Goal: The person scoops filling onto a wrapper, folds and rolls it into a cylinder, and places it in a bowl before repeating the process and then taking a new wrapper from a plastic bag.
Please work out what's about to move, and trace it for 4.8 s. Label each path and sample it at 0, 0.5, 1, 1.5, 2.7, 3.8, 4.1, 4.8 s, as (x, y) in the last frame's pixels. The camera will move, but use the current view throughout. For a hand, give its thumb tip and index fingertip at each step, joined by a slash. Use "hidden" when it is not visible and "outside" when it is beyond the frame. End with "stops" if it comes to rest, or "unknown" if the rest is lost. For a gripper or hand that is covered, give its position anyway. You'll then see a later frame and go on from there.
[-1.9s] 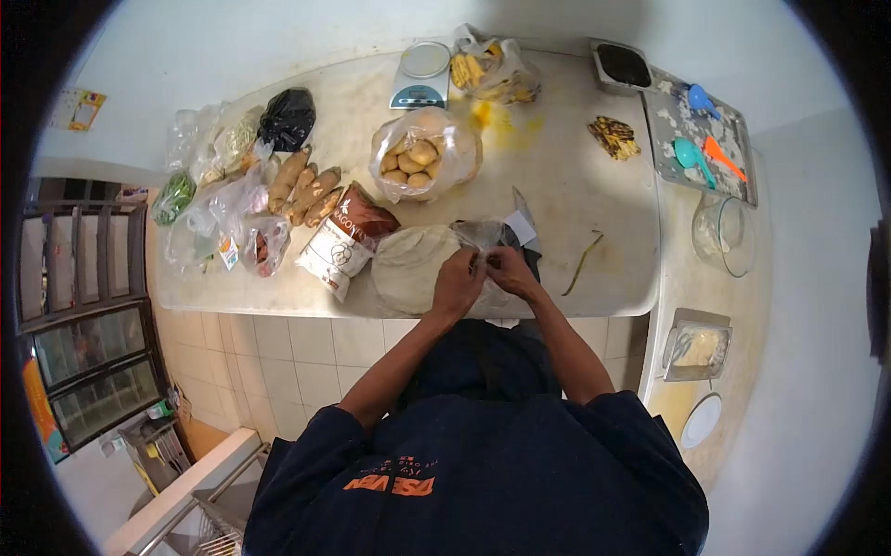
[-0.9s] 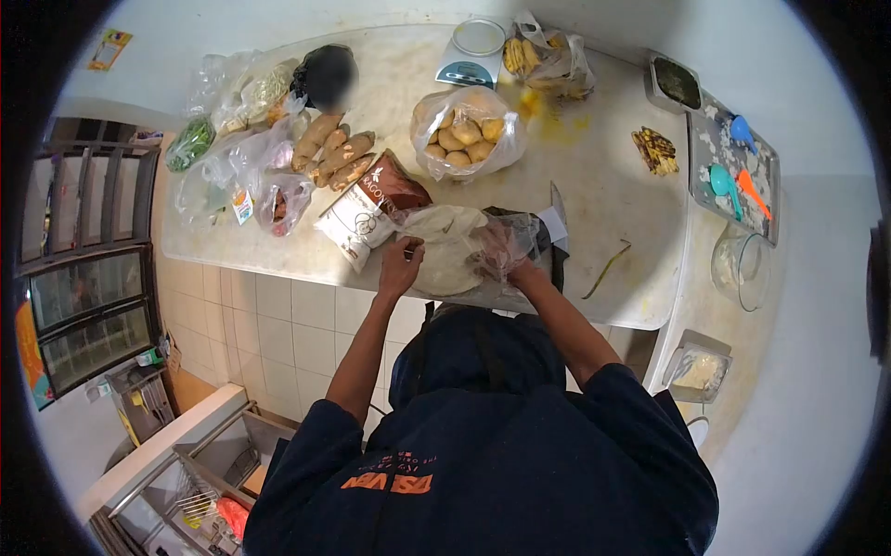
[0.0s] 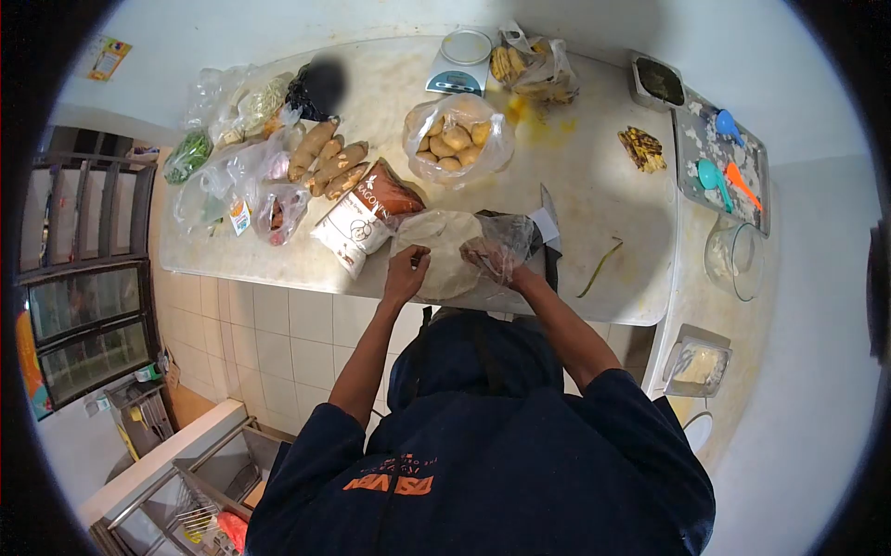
round pastry wrapper: (443, 252) (497, 255) (604, 245) (665, 340) (669, 435) (658, 421) stops
left hand: (428, 257)/(427, 251) (422, 258)/(420, 252) (501, 233)/(499, 226) (663, 330)/(662, 322) (692, 423)/(699, 417) (676, 364)/(677, 351) (672, 354)/(668, 345) (684, 336)/(684, 322)
right hand: (466, 261)/(464, 256) (517, 251)/(520, 246) (614, 252)/(626, 239) (679, 355)/(689, 341) (680, 445)/(683, 442) (703, 390)/(707, 389) (713, 394)/(715, 391) (705, 389)/(706, 381)

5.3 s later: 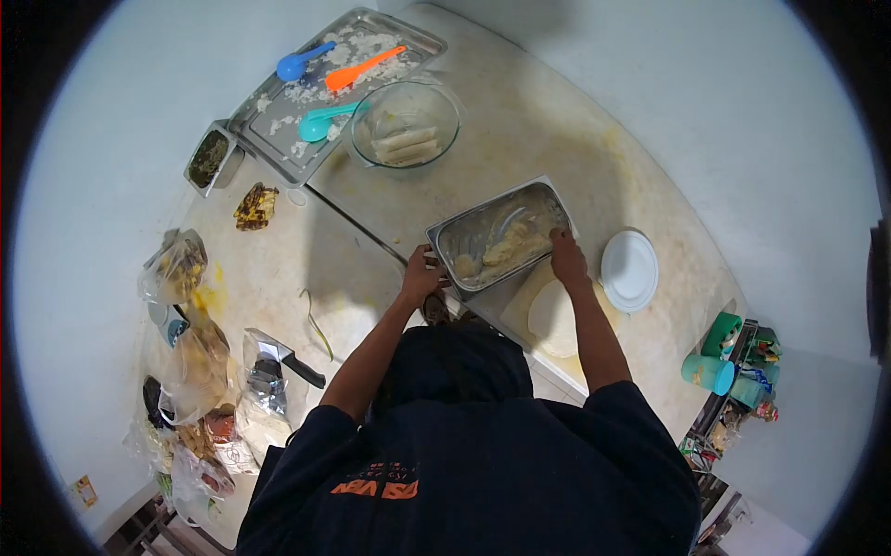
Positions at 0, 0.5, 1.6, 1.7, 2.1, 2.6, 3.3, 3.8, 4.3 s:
metal spoon: (537, 240) (500, 276) (555, 293) (572, 304) (578, 323) (585, 323) (594, 319) (552, 299) (536, 319)
rectangular steel pan of filling: (500, 236) (506, 239) (513, 246) stops
left hand: (449, 266)/(437, 248) (453, 280)/(443, 261) (515, 325)/(517, 314) (526, 333)/(532, 325) (524, 344)/(532, 332) (522, 348)/(531, 332) (525, 341)/(527, 318) (530, 334)/(529, 301) (532, 334)/(528, 305)
right hand: (559, 248)/(556, 237) (521, 285)/(515, 276) (578, 304)/(574, 298) (593, 316)/(591, 311) (595, 337)/(593, 330) (603, 340)/(603, 333) (606, 338)/(605, 332) (569, 318)/(566, 308) (549, 332)/(548, 321)

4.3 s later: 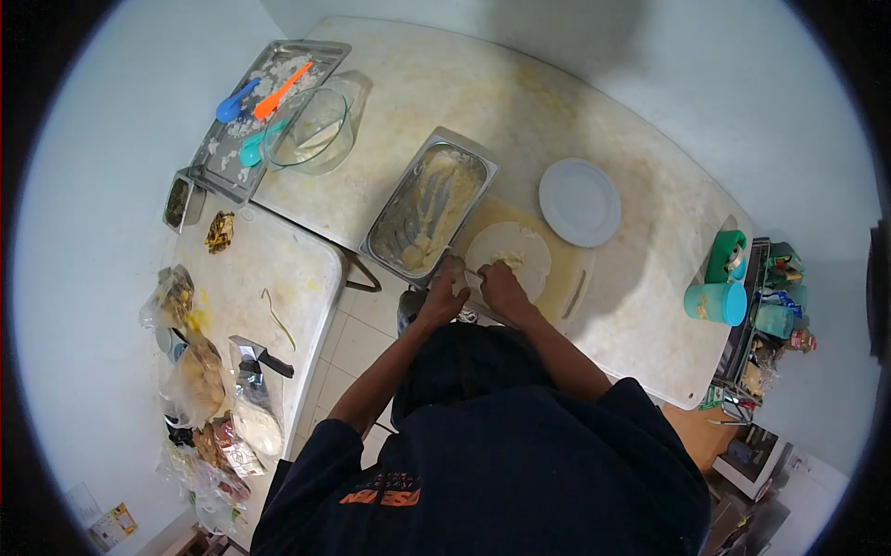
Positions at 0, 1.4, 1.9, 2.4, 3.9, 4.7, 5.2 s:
metal spoon: (469, 271) (543, 269) (546, 266) (531, 252) (433, 251) (504, 237) (538, 267)
left hand: (465, 287)/(454, 257) (466, 312)/(480, 292) (467, 312)/(481, 292) (472, 304)/(478, 286) (422, 292)/(410, 289) (456, 301)/(448, 294) (468, 315)/(477, 290)
right hand: (486, 282)/(484, 271) (570, 290)/(567, 281) (570, 287)/(567, 276) (550, 273)/(549, 264) (454, 237)/(449, 237) (529, 247)/(528, 241) (564, 288)/(563, 281)

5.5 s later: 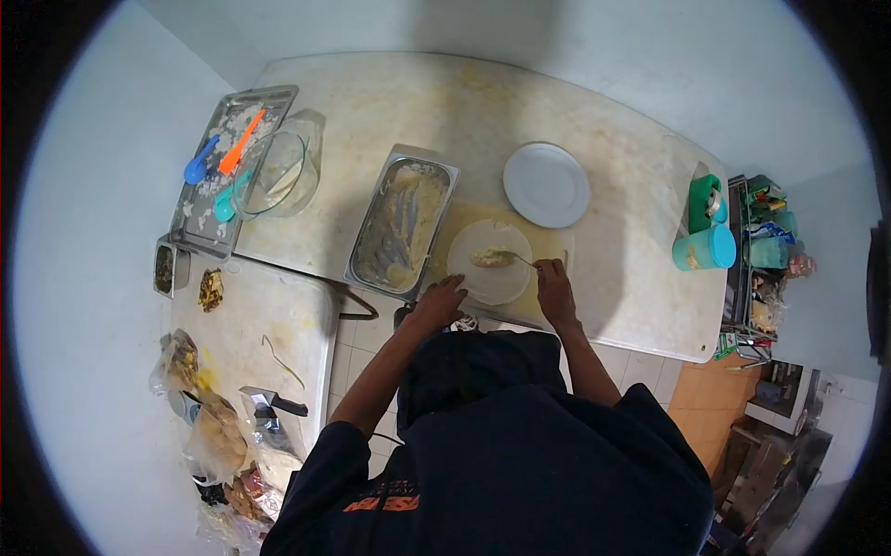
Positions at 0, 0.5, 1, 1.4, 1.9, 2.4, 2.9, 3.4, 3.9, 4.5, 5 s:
metal spoon: (515, 257) (520, 250) (520, 247) (523, 242) (520, 251) (515, 260) (436, 227) (414, 264) (413, 274) (408, 267) (408, 267)
left hand: (460, 318)/(463, 293) (459, 319)/(462, 294) (460, 318)/(463, 294) (458, 318)/(464, 292) (459, 316)/(462, 296) (459, 318)/(463, 294) (459, 317)/(464, 294) (457, 317)/(463, 297) (458, 318)/(464, 294) (467, 299)/(468, 293) (474, 297)/(469, 293)
right hand: (545, 273)/(541, 265) (551, 271)/(543, 260) (548, 267)/(543, 258) (547, 261)/(544, 253) (544, 269)/(541, 263) (543, 269)/(540, 263) (469, 232)/(462, 224) (427, 262)/(423, 259) (430, 263)/(431, 256) (511, 307)/(507, 300) (512, 292)/(512, 288)

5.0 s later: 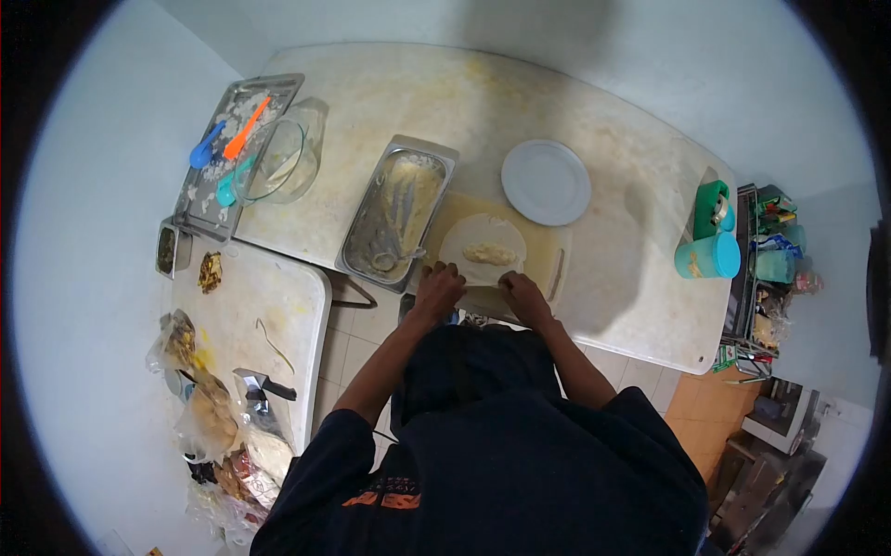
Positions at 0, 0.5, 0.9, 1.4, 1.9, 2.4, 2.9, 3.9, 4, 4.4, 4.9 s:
left hand: (464, 292)/(459, 287) (465, 296)/(461, 287) (456, 280)/(440, 272) (454, 279)/(444, 280) (463, 284)/(469, 268) (476, 294)/(484, 276) (482, 293)/(487, 280) (494, 284)/(488, 283) (487, 283)/(481, 283) (473, 282)/(465, 282) (479, 293)/(482, 282)
right hand: (502, 288)/(503, 285) (498, 297)/(499, 290) (491, 239)/(484, 232) (463, 235)/(455, 231) (491, 232)/(485, 231) (505, 239)/(473, 225) (521, 232)/(513, 224) (499, 233)/(503, 224) (491, 232)/(496, 225) (488, 219)/(490, 220) (501, 227)/(496, 220)

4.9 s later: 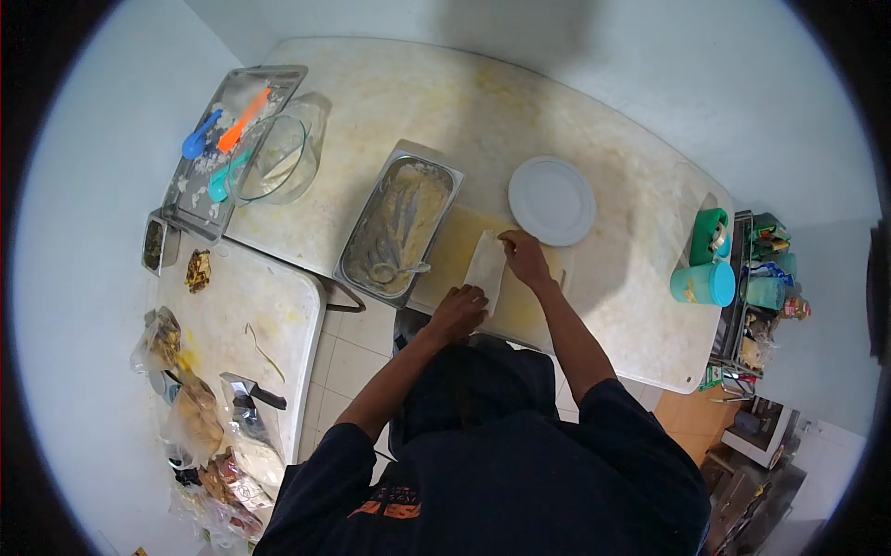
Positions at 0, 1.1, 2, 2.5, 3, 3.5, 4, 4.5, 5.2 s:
round pastry wrapper: (484, 271) (485, 280) (484, 283) (483, 287) stops
left hand: (481, 312)/(485, 300) (485, 248)/(489, 246) (478, 266)/(483, 253) (476, 267)/(481, 258) (473, 276)/(479, 268) (464, 296)/(470, 288) (469, 288)/(475, 275) (473, 294)/(480, 277) (469, 287)/(475, 281)
right hand: (506, 245)/(502, 238) (511, 254)/(511, 246) (501, 269)/(503, 251) (500, 273)/(500, 261) (501, 284)/(501, 273) (507, 299)/(500, 289) (495, 292)/(493, 274) stops

